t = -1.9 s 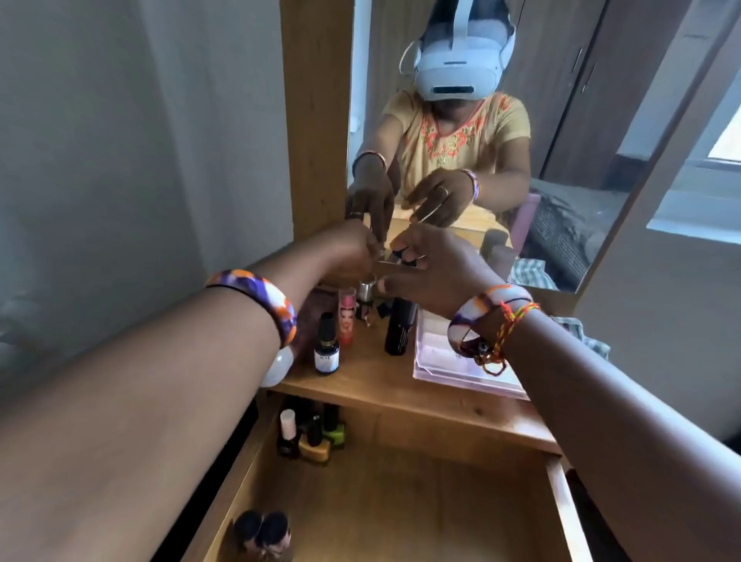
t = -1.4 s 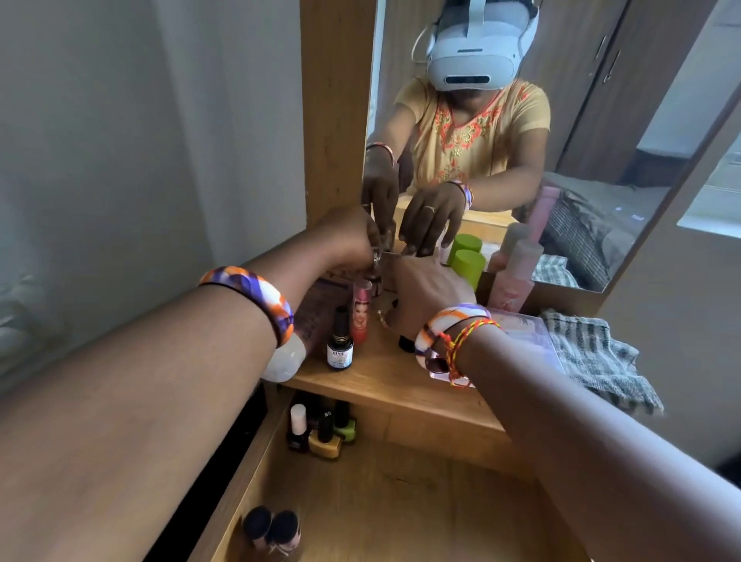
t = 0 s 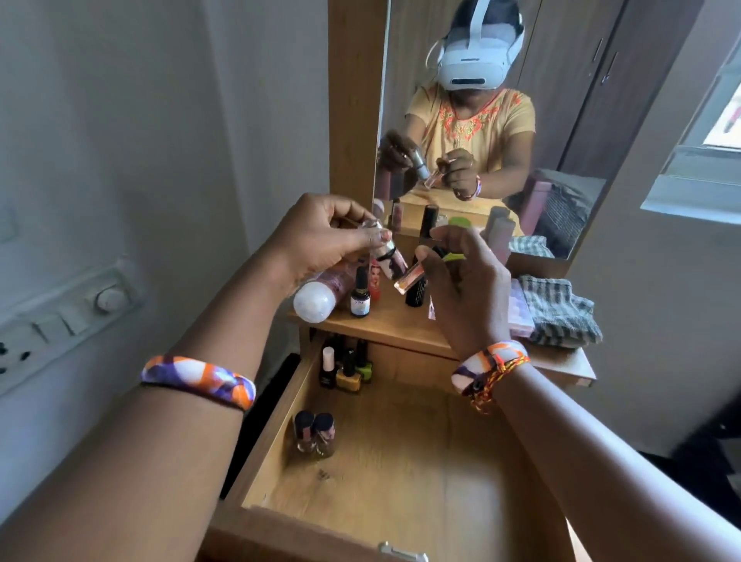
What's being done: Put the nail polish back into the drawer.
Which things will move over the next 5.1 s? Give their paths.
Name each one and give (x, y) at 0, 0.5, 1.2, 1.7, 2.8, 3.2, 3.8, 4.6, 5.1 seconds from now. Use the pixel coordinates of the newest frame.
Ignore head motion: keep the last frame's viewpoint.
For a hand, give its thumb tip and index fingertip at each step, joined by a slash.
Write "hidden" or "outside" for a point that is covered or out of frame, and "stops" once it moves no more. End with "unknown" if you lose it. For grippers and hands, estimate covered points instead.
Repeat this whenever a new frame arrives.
silver-capped nail polish bottle: (386, 250) (343, 394) (319, 390) (318, 397) (310, 405) stops
peach nail polish with black cap: (415, 273) (378, 396) (377, 437) (380, 439) (389, 423) (385, 420) (386, 425) (340, 461) (316, 465)
pink and orange lip balm tube: (375, 282) (375, 282) (375, 282) (375, 282) (375, 282) (374, 289) (361, 349) (300, 460) (294, 452)
left hand: (389, 237)/(383, 229) (351, 387)/(348, 375) (322, 386)/(327, 364) (304, 387)/(324, 375) (386, 253)/(385, 234) (380, 256)/(377, 243) (376, 330)/(365, 323) (300, 445)/(315, 438) (287, 423)/(301, 412)
right hand: (420, 246)/(428, 233) (384, 360)/(389, 364) (383, 414)/(391, 406) (386, 415)/(391, 405) (397, 418)/(395, 399) (397, 416)/(389, 395) (391, 418)/(392, 396) (349, 454)/(348, 436) (314, 453)/(316, 437)

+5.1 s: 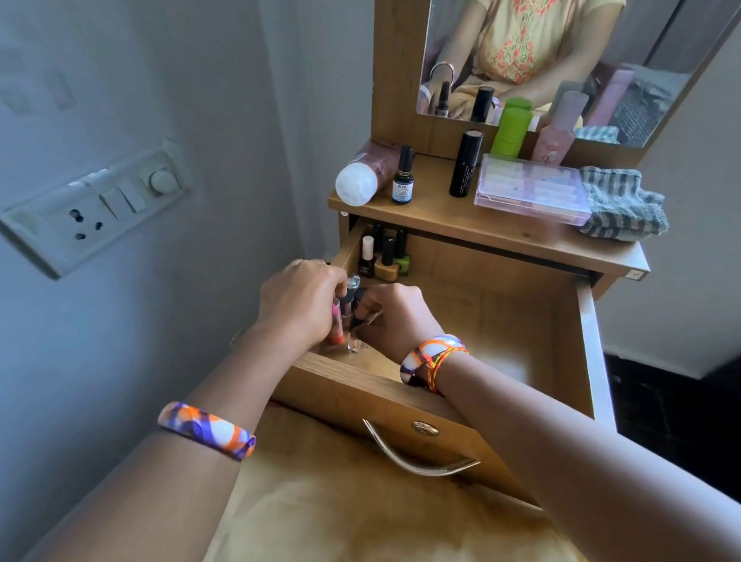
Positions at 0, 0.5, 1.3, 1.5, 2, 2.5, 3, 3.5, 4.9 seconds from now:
black bottle with white label: (403, 178) (403, 178) (403, 178) (407, 177) (401, 235) (375, 274) (338, 340) hidden (322, 352)
black cylindrical cosmetic stick: (465, 163) (465, 163) (465, 163) (463, 164) (452, 172) (436, 270) (413, 303) (402, 304) (375, 293)
left hand: (331, 293)/(343, 285) (338, 303)/(342, 284) (419, 162)/(412, 141) (404, 151)/(418, 146) (402, 226)/(417, 214) (378, 260)/(389, 247) (348, 326)/(353, 317) (332, 354)/(324, 333) (341, 311)/(325, 302)
right hand: (355, 321)/(357, 309) (354, 331)/(358, 313) (473, 171)/(487, 110) (470, 176)/(475, 118) (449, 163)/(459, 137) (437, 228)/(429, 236) (420, 265)/(413, 270) (412, 284)/(414, 274) (390, 293)/(370, 264)

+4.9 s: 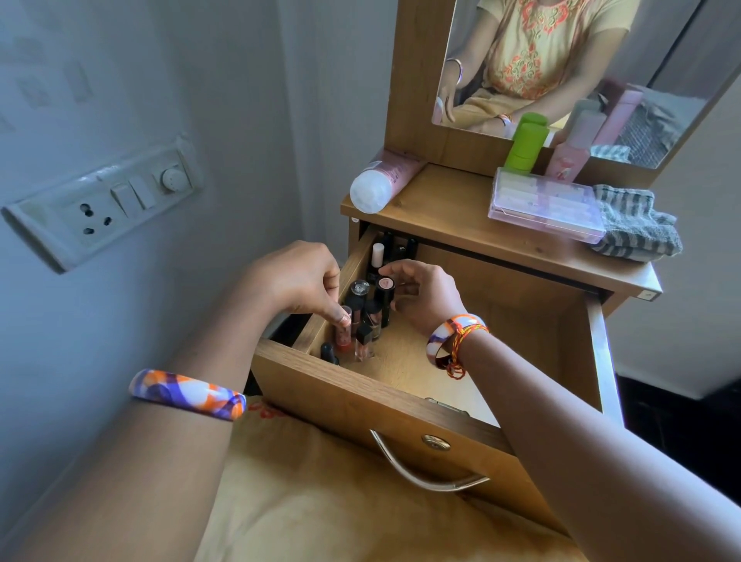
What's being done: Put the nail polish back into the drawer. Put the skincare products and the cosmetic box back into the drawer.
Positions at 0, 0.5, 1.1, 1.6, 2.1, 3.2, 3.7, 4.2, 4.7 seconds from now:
pink squeeze tube with white cap: (386, 178) (386, 178) (399, 169) (407, 166) (469, 326) (454, 395) stops
clear pink cosmetic box: (546, 205) (546, 205) (546, 205) (546, 205) (546, 205) (546, 205) (550, 198) (521, 262) (475, 330)
left hand: (352, 319)/(335, 309) (365, 284)/(352, 275) (418, 201)/(379, 161) (391, 195)/(385, 152) (441, 343)/(452, 294) (537, 198)/(540, 174) (493, 208)/(504, 182) (457, 275)/(485, 247) (457, 336)/(438, 324)
right hand: (400, 302)/(381, 272) (406, 303)/(400, 266) (481, 249)/(468, 237) (512, 258)/(513, 236) (518, 364)/(507, 314) (559, 237)/(561, 207) (603, 203)/(600, 199) (561, 279)/(542, 281) (510, 339)/(511, 341)

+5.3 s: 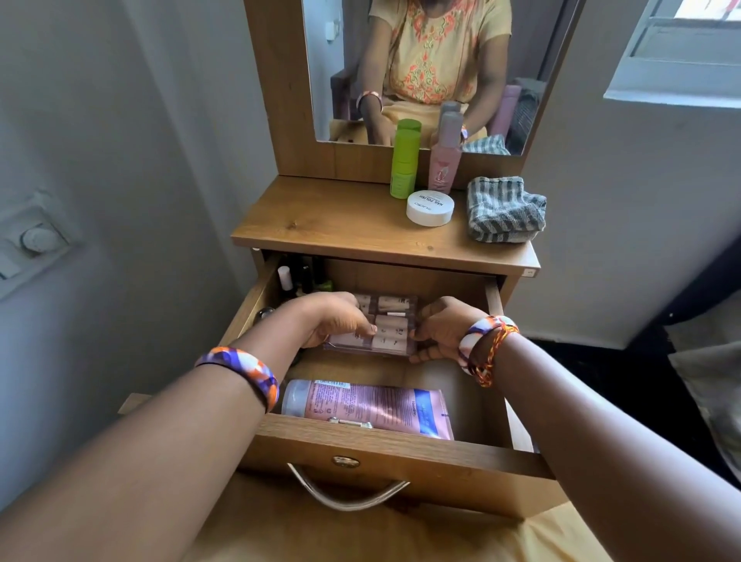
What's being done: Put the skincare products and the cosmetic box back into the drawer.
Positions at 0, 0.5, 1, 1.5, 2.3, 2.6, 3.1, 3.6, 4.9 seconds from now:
round white jar: (430, 207) (430, 207) (422, 210) (427, 269) (460, 319) (461, 318) (451, 311) stops
pink bottle with frosted cap: (445, 159) (445, 159) (445, 159) (445, 159) (445, 159) (445, 159) (445, 159) (445, 159) (436, 172)
left hand: (374, 332)/(369, 332) (394, 219)/(409, 223) (412, 185)/(408, 196) (409, 277)/(407, 267) (448, 315)/(433, 309) (446, 318)/(442, 308) (372, 352)/(388, 317) (364, 329)/(390, 316) (421, 184)/(401, 163)
right hand: (410, 339)/(402, 328) (430, 240)/(416, 247) (449, 213)/(443, 213) (452, 260)/(449, 266) (508, 283)/(507, 283) (495, 275)/(495, 276) (458, 279)/(458, 275) (443, 276)/(443, 271) (427, 197)/(432, 187)

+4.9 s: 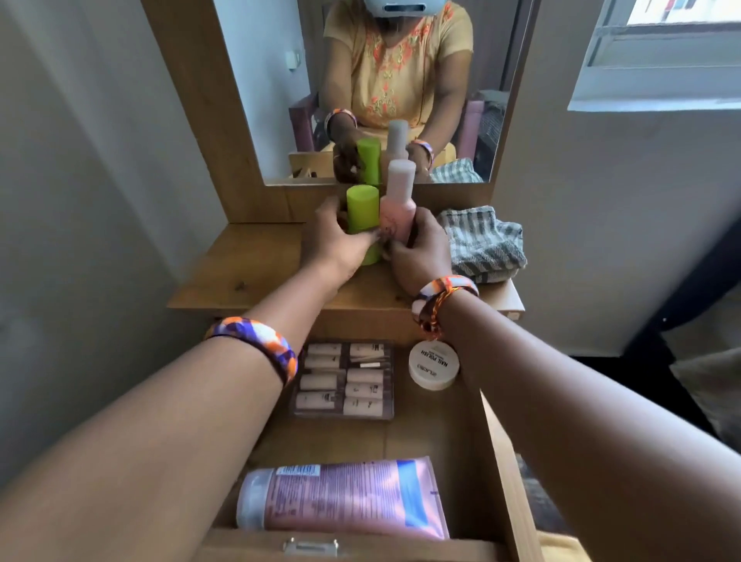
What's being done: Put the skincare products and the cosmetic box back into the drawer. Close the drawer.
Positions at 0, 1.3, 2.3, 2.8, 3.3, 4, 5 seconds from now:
lime green bottle: (364, 222) (455, 434) (455, 434) (455, 434) (455, 434) (455, 434) hidden
pink bottle with frosted cap: (397, 210) (430, 310) (356, 444) (345, 467) (345, 467) (345, 467) hidden
wooden drawer with metal handle: (342, 458) (342, 458) (342, 458) (342, 458) (323, 508) (328, 446) (345, 356)
left hand: (382, 225)/(358, 202) (404, 391)/(408, 354) (319, 449)/(318, 427) (344, 464)/(342, 429) outside/(326, 533) (323, 477)/(336, 440) (335, 314)/(331, 250)
right hand: (392, 238)/(396, 225) (439, 341)/(429, 287) (374, 438)/(369, 420) (359, 434)/(368, 421) outside/(337, 540) (356, 471)/(345, 439) (381, 321)/(371, 276)

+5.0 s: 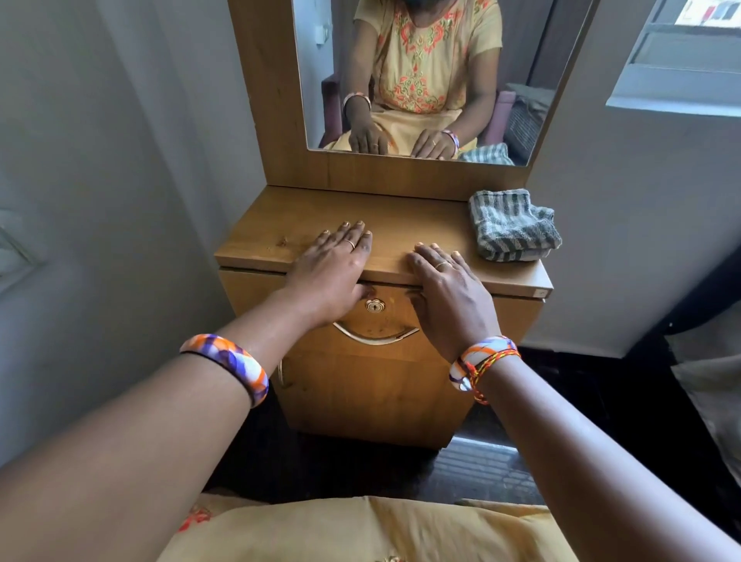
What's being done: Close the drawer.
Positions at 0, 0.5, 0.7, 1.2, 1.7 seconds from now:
left hand: (370, 278)/(371, 217) (343, 279)/(363, 230) (336, 285)/(360, 242) (340, 275)/(362, 233) (372, 302)/(360, 248)
right hand: (415, 288)/(407, 245) (420, 294)/(411, 260) (419, 297)/(409, 262) (417, 296)/(408, 264) (415, 284)/(408, 258)

